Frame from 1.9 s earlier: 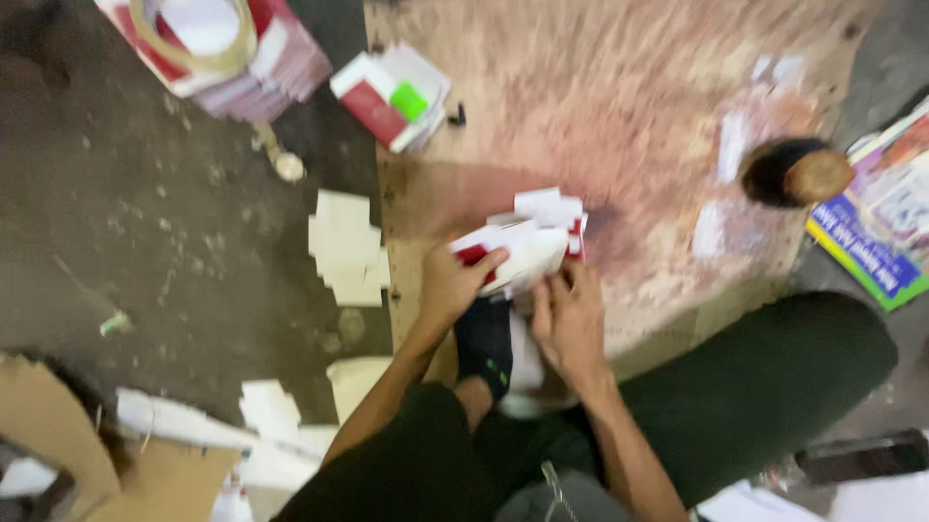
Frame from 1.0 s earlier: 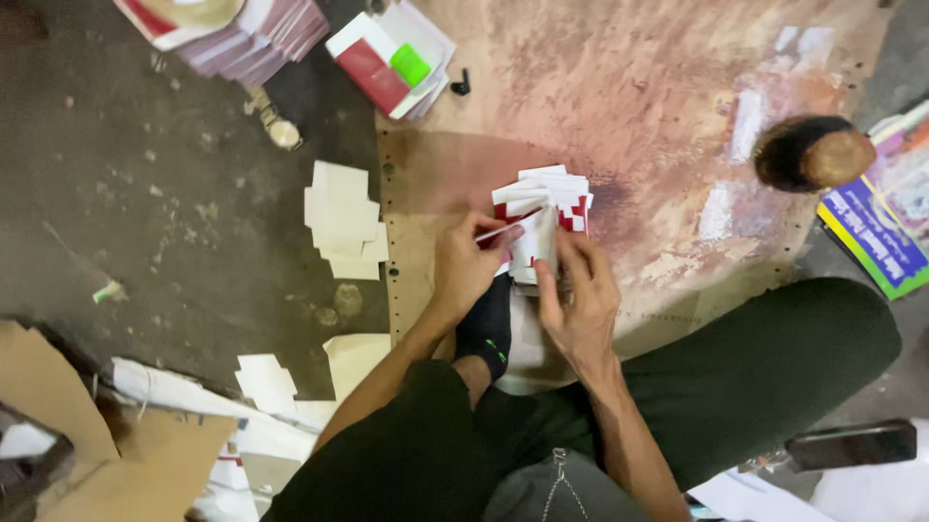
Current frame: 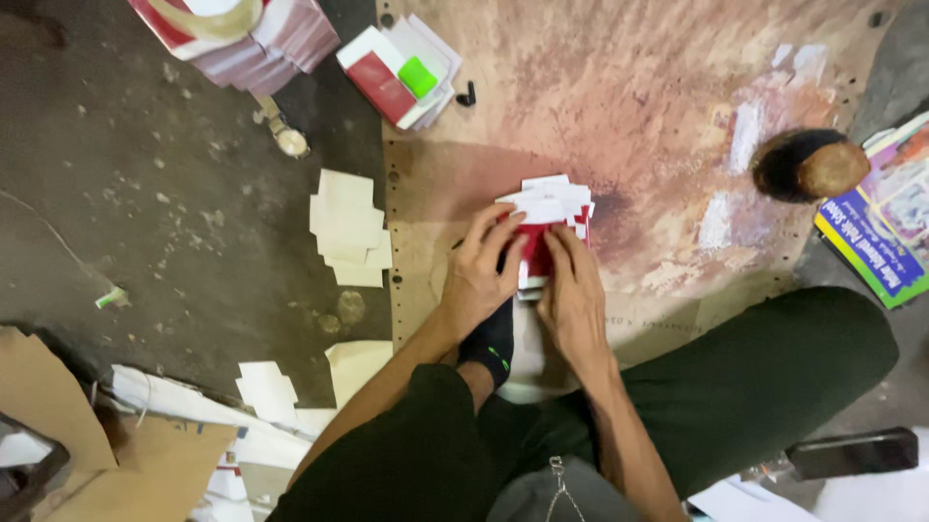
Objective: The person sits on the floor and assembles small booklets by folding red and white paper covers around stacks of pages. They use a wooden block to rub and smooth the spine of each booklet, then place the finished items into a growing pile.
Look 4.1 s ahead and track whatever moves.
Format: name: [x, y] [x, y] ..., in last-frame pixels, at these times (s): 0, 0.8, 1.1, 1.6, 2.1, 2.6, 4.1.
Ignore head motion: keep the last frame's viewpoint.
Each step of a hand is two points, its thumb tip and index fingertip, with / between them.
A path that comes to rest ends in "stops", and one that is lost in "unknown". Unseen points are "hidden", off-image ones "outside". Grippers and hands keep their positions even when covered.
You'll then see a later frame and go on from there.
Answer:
stack of red and white paper covers: [546, 232] [545, 247] [543, 272] [542, 295] [511, 309] [579, 280] [549, 275]
left hand: [520, 241]/[521, 215] [539, 279]/[530, 204] [533, 286]/[555, 207] [497, 235]/[490, 203] [530, 268]/[536, 262] [552, 310]/[561, 239] [546, 260]/[545, 217]
right hand: [555, 274]/[551, 231] [566, 233]/[611, 198] [567, 293]/[597, 256] [558, 296]/[597, 240] [553, 272]/[563, 242] [683, 249]/[629, 209] [585, 223]/[591, 196]

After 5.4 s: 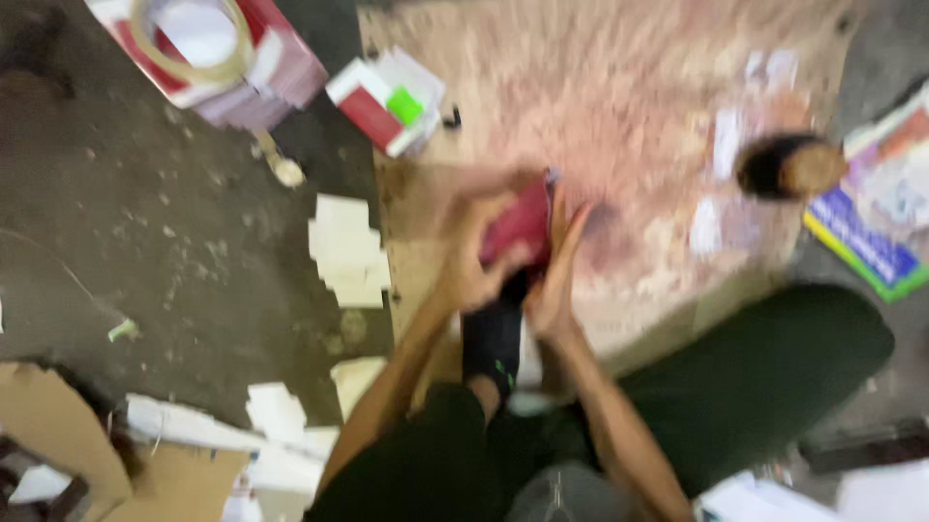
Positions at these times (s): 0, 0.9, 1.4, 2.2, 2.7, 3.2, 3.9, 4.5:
stack of red and white paper covers: [520, 229] [505, 232] [505, 242] [515, 231] [520, 253] [536, 247] [510, 265] [540, 179]
left hand: [517, 245]/[502, 201] [496, 226]/[504, 211] [492, 237]/[497, 224] [494, 247]/[508, 216] [504, 239]/[517, 217] [514, 248]/[523, 231] [516, 251]/[528, 226] [490, 199]/[509, 163]
right hand: [525, 253]/[585, 180] [523, 254]/[524, 210] [512, 276]/[524, 226] [517, 273]/[577, 208] [537, 242]/[545, 211] [526, 240]/[539, 215] [538, 240]/[529, 217] [576, 175]/[609, 115]

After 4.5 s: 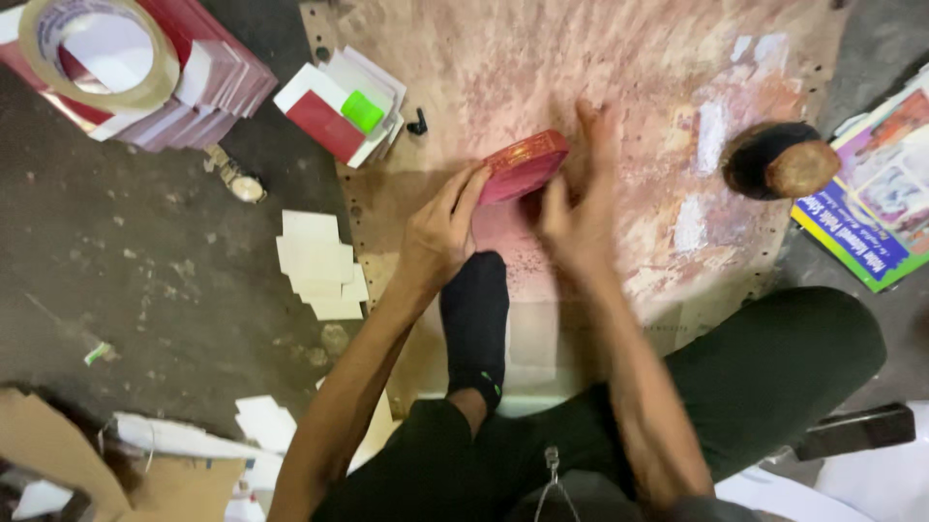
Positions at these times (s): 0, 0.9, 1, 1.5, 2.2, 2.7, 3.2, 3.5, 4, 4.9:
stack of red and white paper covers: [520, 168] [595, 153] [589, 147] [615, 127] [599, 142] stops
round wooden block with dark base: [780, 162] [780, 162] [780, 162] [780, 162] [780, 162] outside [861, 216] [682, 164] [641, 103] [625, 176]
left hand: [464, 197]/[482, 158] [574, 149]/[592, 121] [575, 144]/[589, 117] [569, 156]/[607, 117] [565, 178]/[600, 143] [554, 178]/[583, 142] [553, 186]/[585, 124] [579, 181]/[567, 100] [588, 175]/[575, 89] [574, 169]/[560, 81]
right hand: [557, 166]/[590, 102] [554, 172]/[640, 108] [551, 173]/[637, 104] [548, 162]/[645, 104] [593, 163]/[708, 103] outside [834, 196]/[877, 187] [663, 178]/[705, 138] [622, 143]/[670, 95] [601, 168]/[641, 121]

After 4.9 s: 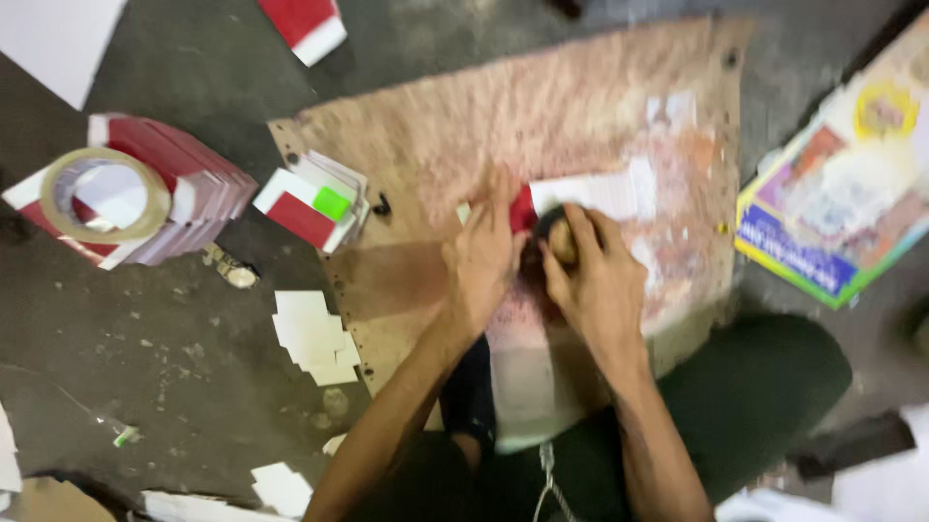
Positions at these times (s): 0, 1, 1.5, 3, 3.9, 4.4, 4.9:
stack of red and white paper covers: [555, 200] [555, 200] [555, 200] [547, 192] [572, 204] [583, 194] [522, 264]
round wooden block with dark base: [560, 236] [648, 166] [638, 214] [783, 182] stops
left hand: [527, 227]/[498, 155] [535, 225]/[507, 164] [536, 219]/[502, 149] [513, 210]/[516, 177] [555, 207]/[578, 160] [552, 201]/[565, 170] [531, 281]/[521, 239]
right hand: [541, 230]/[568, 186] [621, 178]/[659, 154] [604, 204]/[651, 181] [583, 261]/[624, 199] [604, 194]/[636, 140] [658, 179]/[671, 179] [545, 330]/[558, 294]

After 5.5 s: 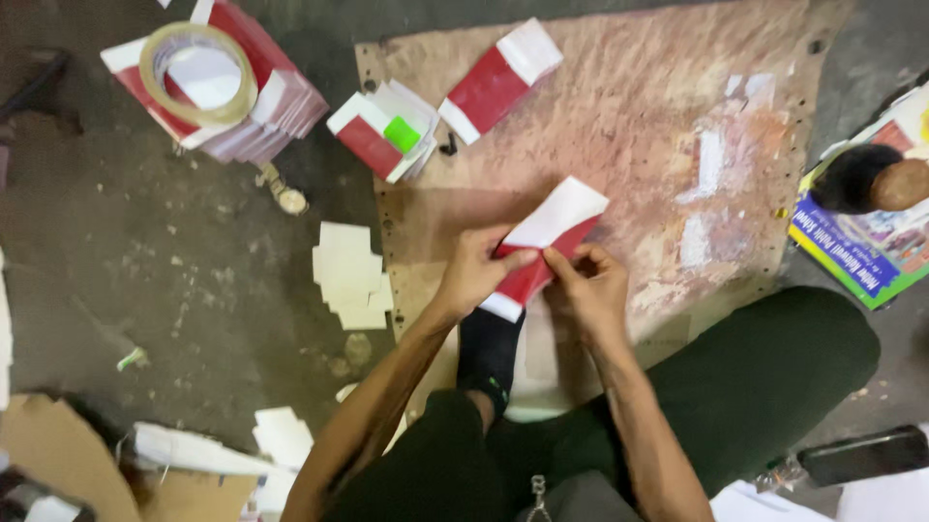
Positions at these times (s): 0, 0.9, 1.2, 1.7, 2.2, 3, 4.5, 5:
stack of red and white paper covers: [543, 246] [530, 221] [526, 236] [525, 238] [520, 244] [519, 234] [513, 226] [510, 238]
left hand: [542, 255]/[541, 233] [506, 229]/[530, 201] [488, 245]/[517, 213] [514, 284]/[518, 236] [520, 284]/[520, 234] [525, 287]/[515, 229] stops
right hand: [550, 250]/[563, 258] [565, 311]/[597, 260] [599, 295]/[604, 278] [570, 215]/[579, 195] [562, 221]/[575, 207] [569, 208]/[577, 199] [559, 203]/[565, 193] [549, 214]/[557, 203]

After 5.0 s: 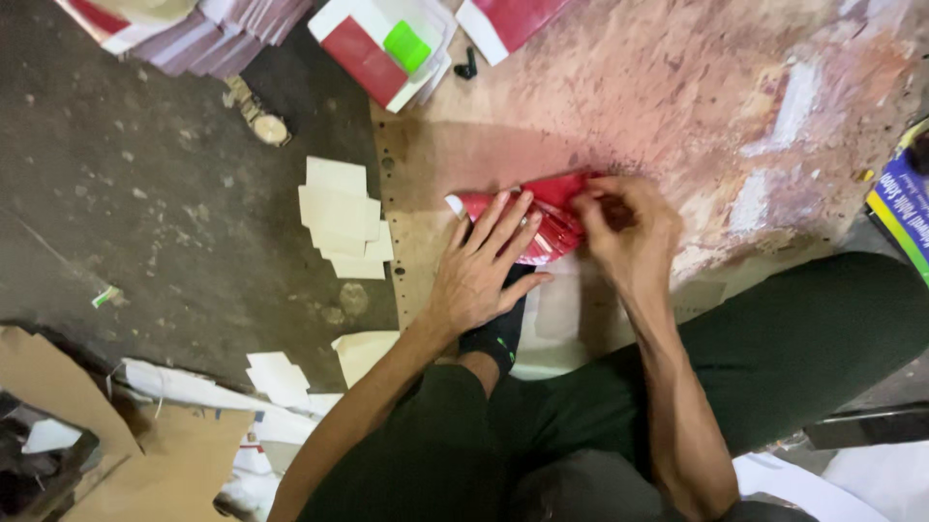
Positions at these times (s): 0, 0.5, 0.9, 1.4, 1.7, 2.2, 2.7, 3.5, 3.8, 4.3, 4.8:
stack of red and white paper covers: [534, 216] [528, 219] [538, 216] [533, 222] [533, 211] [531, 202] [533, 205] [529, 203] [524, 184] [526, 196] [525, 201]
left hand: [546, 274]/[538, 208] [545, 278]/[533, 207] [544, 279]/[529, 210] [545, 276]/[529, 209] [541, 270]/[529, 207] [542, 276]/[524, 208] [540, 274]/[519, 206] [526, 251]/[523, 201] [526, 256]/[512, 196] [526, 249]/[509, 189] [528, 250]/[510, 188]
right hand: [586, 191]/[597, 177] [557, 208]/[584, 172] [589, 190]/[595, 177] [565, 204]/[580, 180] [562, 211]/[586, 179] [557, 202]/[581, 175] [574, 187]/[586, 167] [556, 205]/[581, 174] [566, 173]/[573, 155] stops

